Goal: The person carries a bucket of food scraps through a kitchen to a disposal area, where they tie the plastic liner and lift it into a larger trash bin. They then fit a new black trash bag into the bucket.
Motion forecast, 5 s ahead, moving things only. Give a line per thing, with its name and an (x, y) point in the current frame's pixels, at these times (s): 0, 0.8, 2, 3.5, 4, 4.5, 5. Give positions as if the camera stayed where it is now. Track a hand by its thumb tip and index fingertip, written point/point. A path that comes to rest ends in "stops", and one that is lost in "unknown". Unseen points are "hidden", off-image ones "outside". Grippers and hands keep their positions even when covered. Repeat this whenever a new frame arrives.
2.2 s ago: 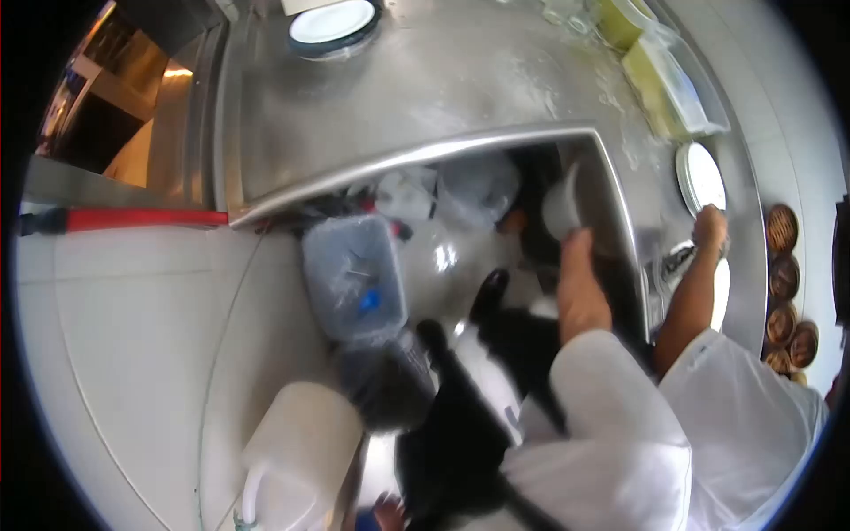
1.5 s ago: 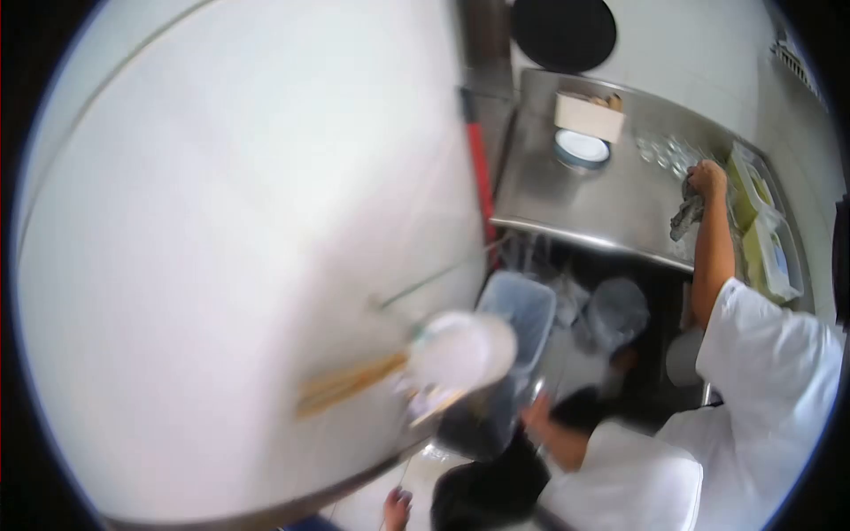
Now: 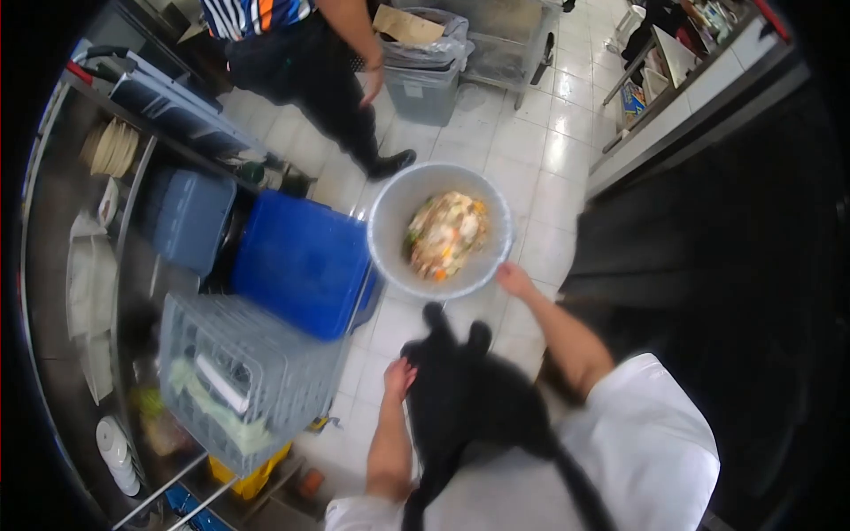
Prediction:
grey round bucket: (440, 232) (434, 225) (436, 227) (460, 262) (459, 266) (462, 269) (465, 270)
clear plastic liner with food scraps: (445, 235) (435, 223) (437, 225) (461, 259) (460, 262) (465, 268) (470, 268)
left hand: (403, 357)/(405, 357) (385, 270)/(392, 267) (393, 268)/(395, 267) (413, 310)/(417, 311) (455, 332)/(460, 332) (470, 337)/(473, 331) (470, 335)/(476, 327)
right hand: (498, 277)/(498, 271) (510, 221)/(508, 223) (502, 218)/(492, 221) (527, 290)/(511, 286) (503, 317)/(497, 314) (496, 329)/(490, 326) (500, 325)/(492, 324)

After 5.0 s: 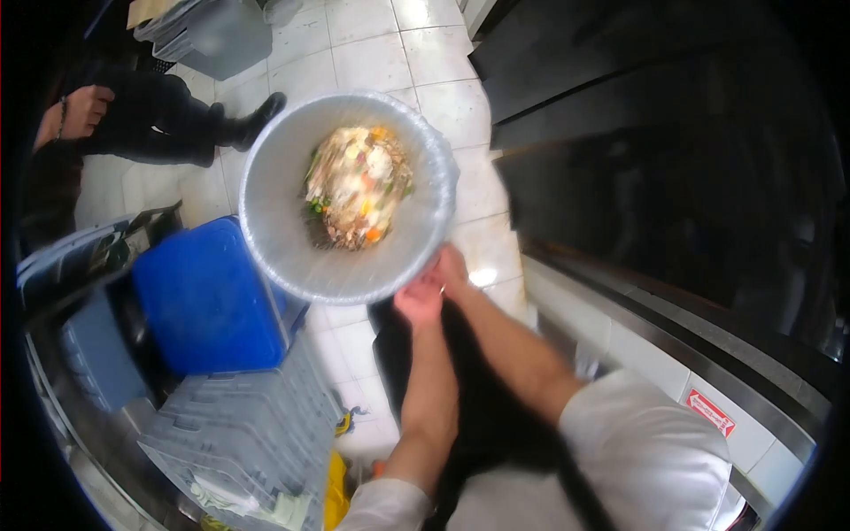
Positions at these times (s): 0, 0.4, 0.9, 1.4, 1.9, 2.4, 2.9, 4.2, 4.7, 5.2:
clear plastic liner with food scraps: (355, 191) (356, 189) (346, 189) (334, 186) (344, 173) (357, 150) (378, 142) (392, 157) (394, 158) (399, 151)
left hand: (407, 278)/(409, 261) (357, 293)/(364, 276) (265, 267)/(277, 252) (241, 208)/(251, 204) (265, 126)/(277, 133) (321, 90)/(321, 103) (423, 113)/(417, 120) (434, 136)/(436, 142) (434, 146)/(424, 152) (433, 141)/(431, 145)
right hand: (438, 240)/(428, 244) (438, 234)/(422, 240) (435, 234)/(426, 237) (432, 233)/(428, 233) (441, 129)/(434, 138) (421, 114)/(419, 136) (442, 136)/(431, 145) (449, 145)/(446, 145) (451, 143)/(454, 146) (458, 142)/(456, 142)

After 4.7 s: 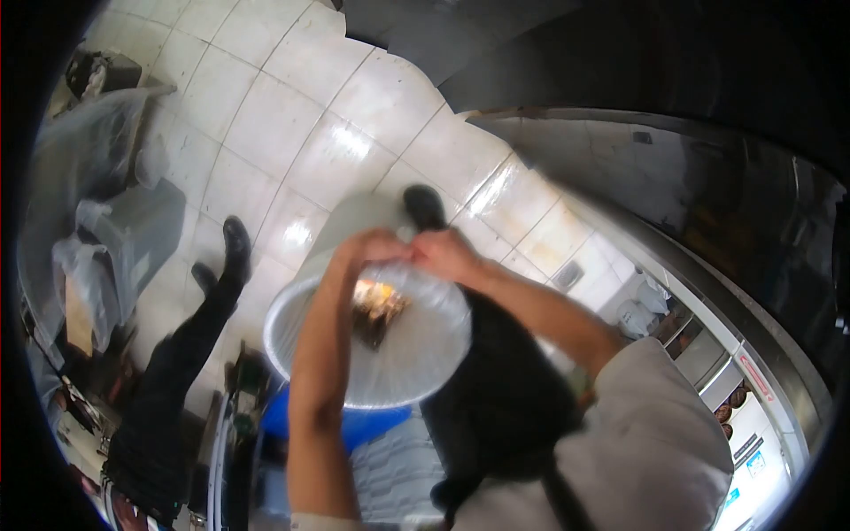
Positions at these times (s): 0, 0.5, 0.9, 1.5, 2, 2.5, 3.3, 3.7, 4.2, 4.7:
left hand: (400, 256)/(395, 258) (397, 261)/(396, 254) (400, 256)/(397, 250) (405, 253)/(404, 246) (416, 256)/(410, 253) (412, 259)/(408, 253) (414, 259)/(412, 252) (404, 244)/(401, 241) (402, 238)/(397, 244) (401, 238)/(397, 243)

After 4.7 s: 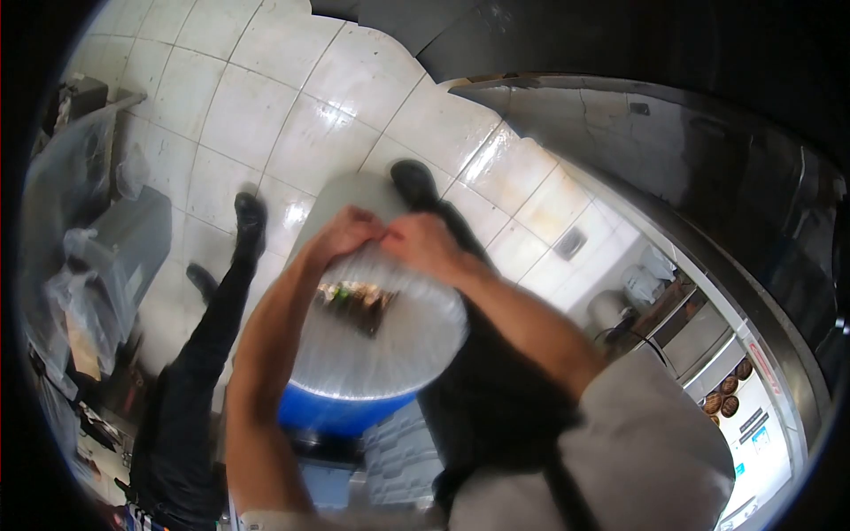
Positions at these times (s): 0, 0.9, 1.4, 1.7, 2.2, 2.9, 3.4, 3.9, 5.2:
clear plastic liner with food scraps: (363, 311) (365, 315) (367, 314) (364, 312) (364, 314) (362, 316) (366, 319) (369, 335) (343, 391)
left hand: (379, 232)/(376, 237) (367, 219)/(366, 223) (371, 246)/(367, 247) (374, 244)/(370, 242) (376, 241)/(375, 234) (382, 241)/(380, 231) (390, 252)/(384, 246) (318, 262)/(312, 255) (377, 402)/(373, 397)
right hand: (391, 240)/(396, 237) (397, 236)/(395, 247) (389, 249)/(386, 243) (386, 240)/(389, 235) (395, 233)/(393, 228) (394, 240)/(396, 233) (410, 209)/(403, 204) (436, 259)/(430, 254) (342, 441)/(339, 423)

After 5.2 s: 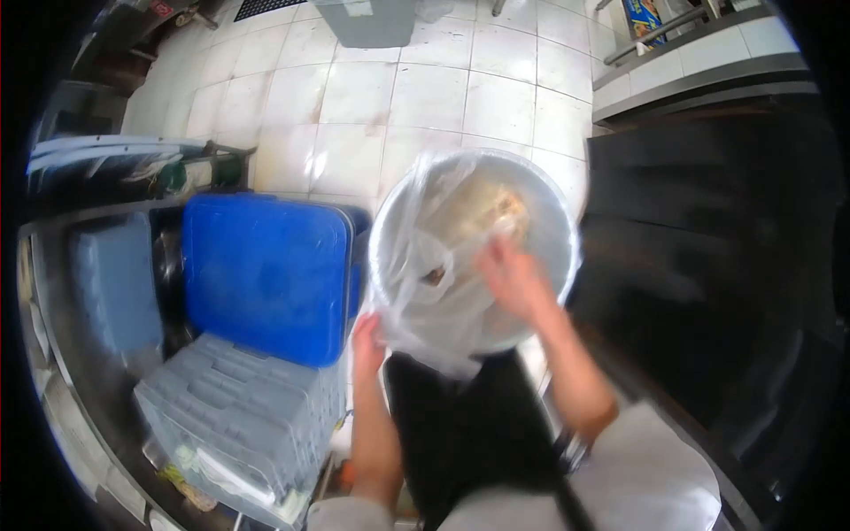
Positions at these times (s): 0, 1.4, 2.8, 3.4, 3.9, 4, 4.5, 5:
grey round bucket: (474, 252) (474, 252) (474, 252) (467, 234) (416, 159) (398, 144) (297, 86) (224, 67)
clear plastic liner with food scraps: (458, 259) (447, 218) (480, 239) (474, 232) (430, 151) (412, 133) (289, 85) (218, 59)
left hand: (377, 318)/(374, 311) (390, 336)/(341, 295) (475, 326)/(463, 311) (456, 325)/(447, 337) (414, 249)/(416, 254) (396, 227)/(399, 234) (254, 150)/(260, 165) (187, 115)/(193, 128)
right hand: (470, 272)/(479, 261) (623, 170)/(622, 136) (593, 225)/(576, 209) (560, 229)/(562, 226) (507, 117)/(506, 117) (485, 92)/(485, 95) (347, 46)/(355, 51) (249, 22)/(254, 24)

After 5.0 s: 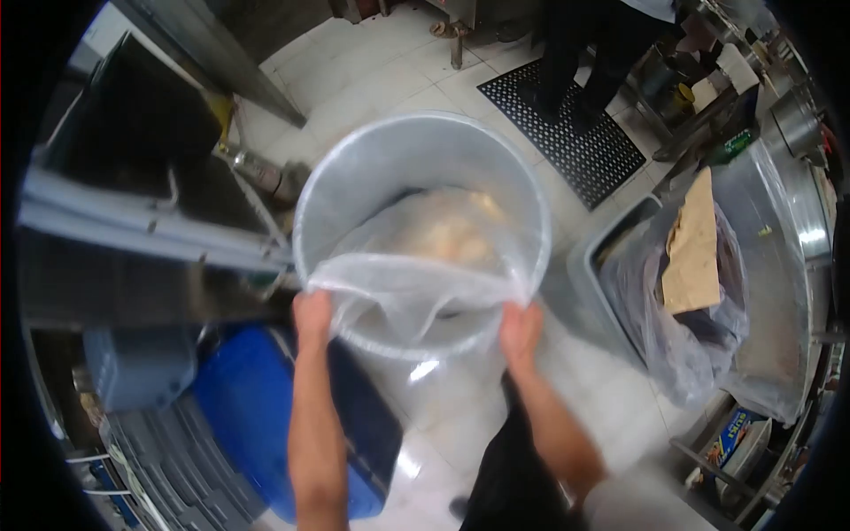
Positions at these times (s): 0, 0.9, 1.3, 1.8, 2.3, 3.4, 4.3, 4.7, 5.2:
grey round bucket: (422, 235) (362, 84) (352, 74) (329, 42) (302, 15) outside outside (296, 5) outside
clear plastic liner with food scraps: (425, 267) (366, 97) (356, 91) (332, 50) (303, 16) (287, 4) outside (294, 13) (275, 1)
left hand: (324, 285)/(320, 292) (289, 134)/(288, 146) (281, 113)/(280, 117) (272, 62)/(269, 66) (263, 33)/(257, 40) (241, 24)/(243, 24) (247, 39)/(244, 46) (241, 46)/(238, 53) (227, 22)/(229, 23)
right hand: (509, 301)/(508, 296) (427, 99)/(432, 104) (428, 107)/(432, 112) (402, 54)/(409, 57) (351, 1)/(357, 6) outside outside outside outside

